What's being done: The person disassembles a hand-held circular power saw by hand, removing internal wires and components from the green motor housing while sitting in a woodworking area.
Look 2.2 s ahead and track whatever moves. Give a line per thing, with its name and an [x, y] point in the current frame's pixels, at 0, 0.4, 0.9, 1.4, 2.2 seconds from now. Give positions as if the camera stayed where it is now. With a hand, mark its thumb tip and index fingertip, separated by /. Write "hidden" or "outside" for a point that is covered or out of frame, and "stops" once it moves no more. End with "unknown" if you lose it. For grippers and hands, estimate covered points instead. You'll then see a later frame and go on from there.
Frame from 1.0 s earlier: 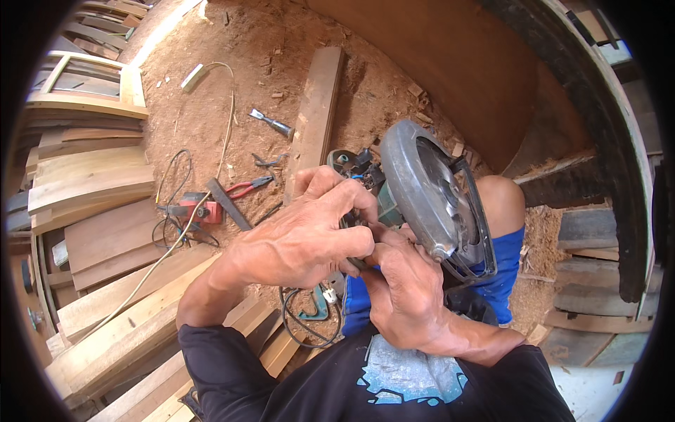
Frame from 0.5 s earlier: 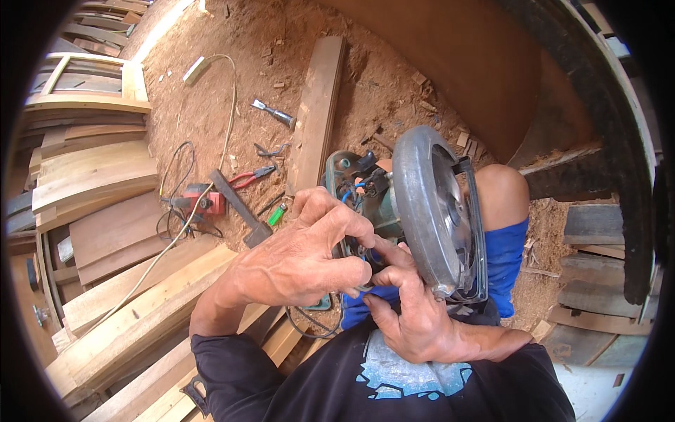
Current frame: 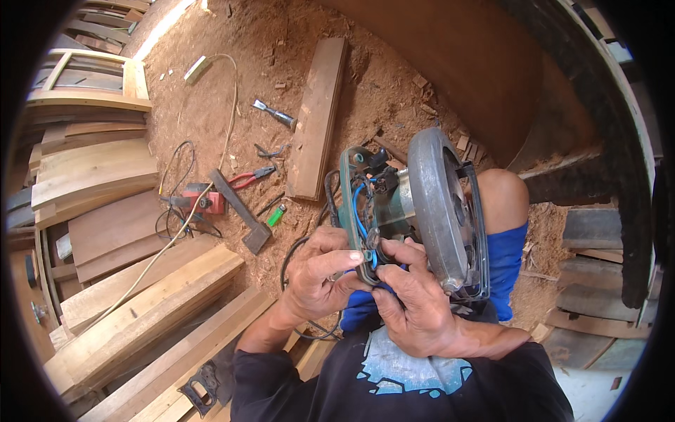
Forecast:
green circular power saw: [411, 214] [419, 213] [415, 210] [418, 210] [427, 197]
left hand: [381, 281]/[372, 257] [371, 267]/[366, 252] [353, 262]/[360, 258] [363, 261]/[353, 249] [374, 253]/[371, 235]
right hand: [377, 293]/[375, 269] [384, 290]/[386, 263] [375, 293]/[376, 261] [374, 297]/[381, 253] [389, 280]/[404, 238]

